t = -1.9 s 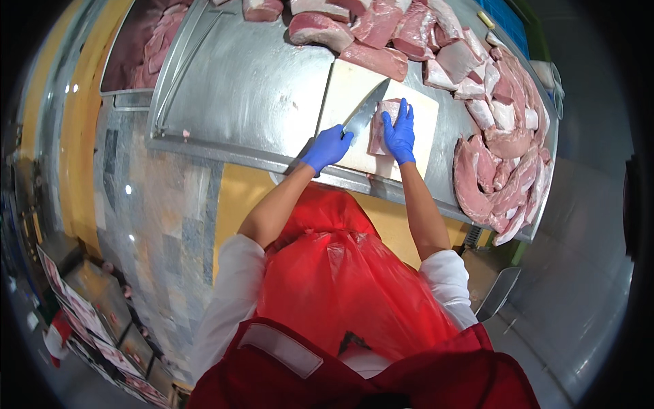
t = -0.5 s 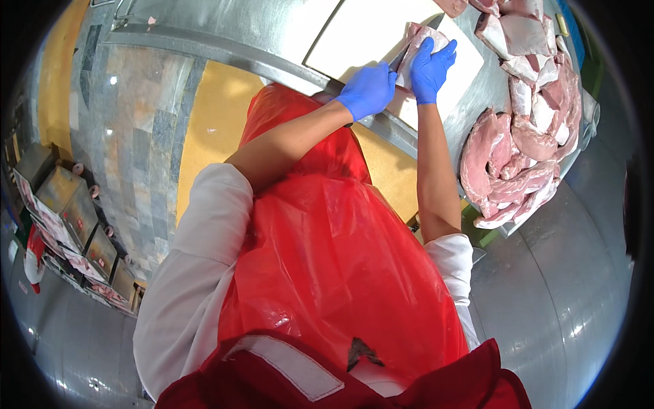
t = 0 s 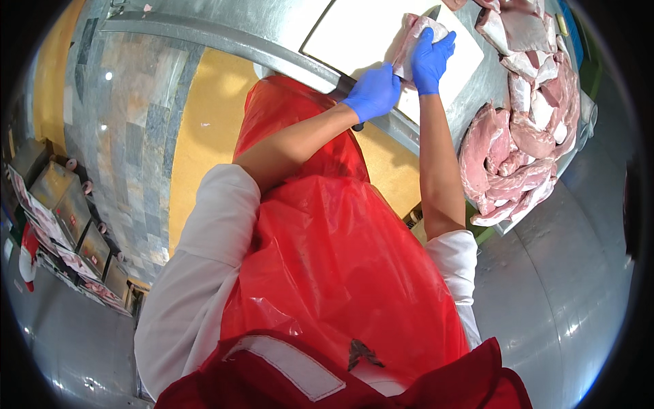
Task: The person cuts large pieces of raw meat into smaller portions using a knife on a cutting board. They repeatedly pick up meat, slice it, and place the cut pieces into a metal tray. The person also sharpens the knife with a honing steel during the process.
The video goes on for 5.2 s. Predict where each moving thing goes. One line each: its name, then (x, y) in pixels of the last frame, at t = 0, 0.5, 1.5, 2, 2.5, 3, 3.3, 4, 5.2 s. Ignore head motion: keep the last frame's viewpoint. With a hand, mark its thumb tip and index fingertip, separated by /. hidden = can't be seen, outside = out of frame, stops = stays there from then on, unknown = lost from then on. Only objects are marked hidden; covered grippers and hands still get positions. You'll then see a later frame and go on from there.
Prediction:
large chef's knife: (396, 72) (400, 81) (413, 91) (386, 104) (276, 114) (268, 76) (314, 88) (412, 56) (274, 154)
pork loin chunk: (418, 47) (417, 48) (416, 46) (401, 50) (412, 50) (433, 54) (412, 44) (405, 40) (414, 64)
left hand: (396, 78)/(385, 78) (399, 84)/(390, 84) (410, 97)/(403, 97) (387, 120)/(378, 116) (262, 127)/(256, 135) (257, 107)/(256, 111) (308, 106)/(303, 113) (396, 88)/(394, 52) (277, 191)/(258, 157)
right hand: (424, 29)/(452, 34) (423, 30)/(450, 32) (424, 23)/(451, 25) (406, 26)/(442, 27) (398, 53)/(439, 36) (447, 64)/(433, 55) (409, 43)/(427, 39) (428, 48)/(423, 43) (438, 72)/(430, 65)

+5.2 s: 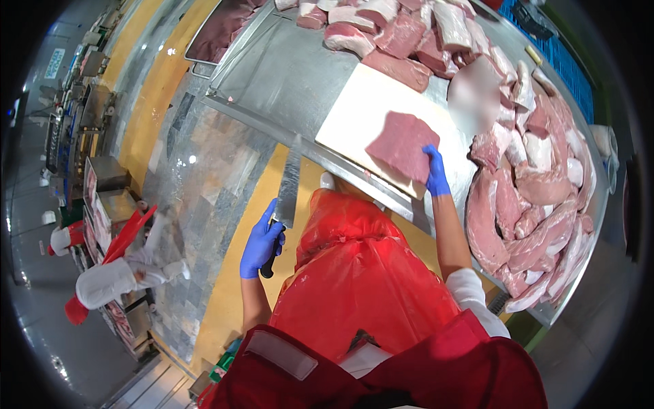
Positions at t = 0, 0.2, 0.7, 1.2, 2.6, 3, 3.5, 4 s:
large chef's knife: (287, 199) (271, 185) (257, 160) (256, 156) (227, 164) (228, 156) (263, 142) (357, 101)
pork loin chunk: (404, 146) (417, 161) (215, 8) hidden hidden hidden hidden hidden
fat-capped pork loin chunk: outside outside outside outside outside (321, 42) (377, 126) (372, 123)
left hand: (283, 224)/(277, 202) (270, 205)/(264, 189) (254, 177)/(253, 163) (252, 173)/(250, 160) (228, 178)/(230, 175) (226, 172)/(230, 168) (256, 160)/(259, 148) (342, 110)/(352, 97)
right hand: (423, 147)/(417, 145) (425, 155)/(419, 153) (206, 60)/(203, 61) (294, 90)/(295, 85) (306, 14)/(310, 0) (331, 67)/(322, 28) (381, 134)/(409, 118) (374, 116)/(399, 107)

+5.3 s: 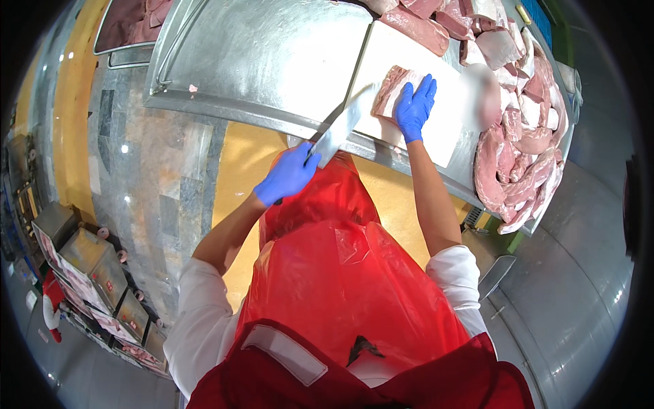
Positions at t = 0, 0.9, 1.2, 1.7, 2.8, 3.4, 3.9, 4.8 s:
large chef's knife: (332, 138) (371, 122) (377, 122) (388, 107) (398, 120) (398, 133) (350, 159) (370, 126)
fat-capped pork loin chunk: (400, 96) (404, 97) (403, 94) (410, 91) (410, 96) (409, 96) (412, 95) (432, 111)
left hand: (321, 153)/(317, 139) (368, 127)/(357, 133) (374, 127)/(363, 133) (386, 121)/(377, 125) (396, 130)/(388, 132) (394, 142)/(386, 146) (335, 170)/(327, 171) (356, 145)/(352, 134)
right hand: (408, 85)/(431, 77) (410, 90)/(431, 82) (411, 85)/(433, 79) (416, 84)/(436, 79) (415, 79)/(436, 75) (414, 77)/(435, 75) (396, 79)/(435, 71) (441, 115)/(443, 112)

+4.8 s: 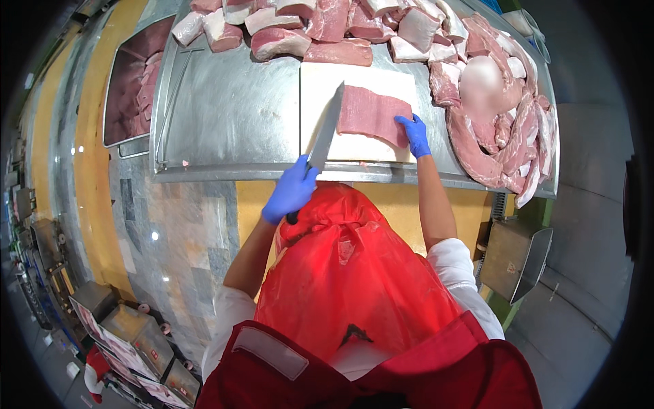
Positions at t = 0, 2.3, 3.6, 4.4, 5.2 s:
large chef's knife: (321, 150) (226, 205) (253, 200) (263, 176) (346, 103)
fat-capped pork loin chunk: (374, 116) (92, 111) hidden hidden hidden
long fat-capped pork loin chunk: outside outside outside (376, 102) (372, 103)
left hand: (314, 170)/(311, 163) (234, 221)/(235, 215) (267, 216)/(266, 216) (274, 198)/(269, 192) (342, 110)/(340, 128)
right hand: (397, 117)/(400, 114) (142, 246)/(134, 237) (361, 8)/outside (362, 116)/(390, 86) (375, 100)/(389, 78)

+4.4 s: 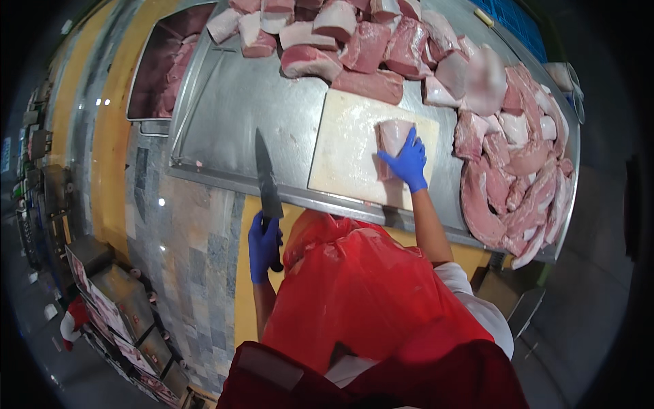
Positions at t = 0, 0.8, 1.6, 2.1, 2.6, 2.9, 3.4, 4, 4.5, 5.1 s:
large chef's knife: (270, 196) (365, 141) (379, 153) (382, 187) (392, 197) (401, 194) (406, 187) (410, 197) (338, 254) (304, 226)
long fat-capped pork loin chunk: (395, 147) (398, 148) (400, 147) (404, 149) (401, 147) (397, 148) (394, 146) (395, 141) (398, 147) (414, 150)
left hand: (275, 220)/(273, 212) (360, 148)/(355, 163) (374, 159)/(368, 174) (379, 195)/(374, 204) (390, 203)/(386, 212) (399, 197)/(397, 207) (407, 195)/(405, 205) (410, 212)/(407, 222) (330, 271)/(329, 280) (302, 248)/(304, 257)
right hand: (380, 154)/(415, 129) (396, 142)/(416, 122) (395, 134)/(415, 118) (399, 134)/(418, 119) (396, 133)/(414, 117) (394, 135)/(412, 117) (388, 138)/(406, 115) (385, 131)/(405, 109) (388, 145)/(402, 111) (434, 144)/(424, 138)

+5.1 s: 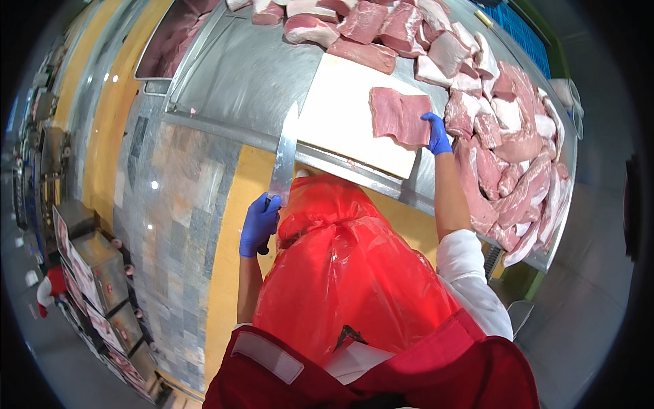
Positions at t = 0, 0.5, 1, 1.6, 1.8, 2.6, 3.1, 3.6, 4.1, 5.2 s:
large chef's knife: (282, 174) (352, 151) (400, 125) (394, 182) (375, 206) (259, 194) (241, 166) (296, 133) (308, 158) (315, 175)
long fat-capped pork loin chunk: (401, 117) (399, 114) (400, 109) (398, 110) (400, 112) (195, 61) hidden hidden hidden hidden
honing steel with yellow handle: (492, 27) (492, 27) (492, 27) (492, 27) (492, 27) (492, 27) (492, 27) (492, 27) (492, 27) (488, 46)
left hand: (277, 197)/(279, 209) (349, 167)/(347, 162) (398, 145)/(390, 120) (385, 209)/(389, 178) (369, 222)/(371, 198) (258, 210)/(255, 191) (238, 182)/(240, 164) (288, 154)/(285, 154) (309, 181)/(303, 185) (321, 191)/(317, 200)
right hand: (422, 115)/(413, 111) (414, 110)/(411, 110) (418, 102)/(422, 100) (419, 103)/(417, 103) (423, 105)/(419, 105) (207, 13)/(203, 19) (224, 152)/(218, 140) (437, 159)/(432, 156) (493, 51)/(494, 52) (477, 47)/(478, 45)

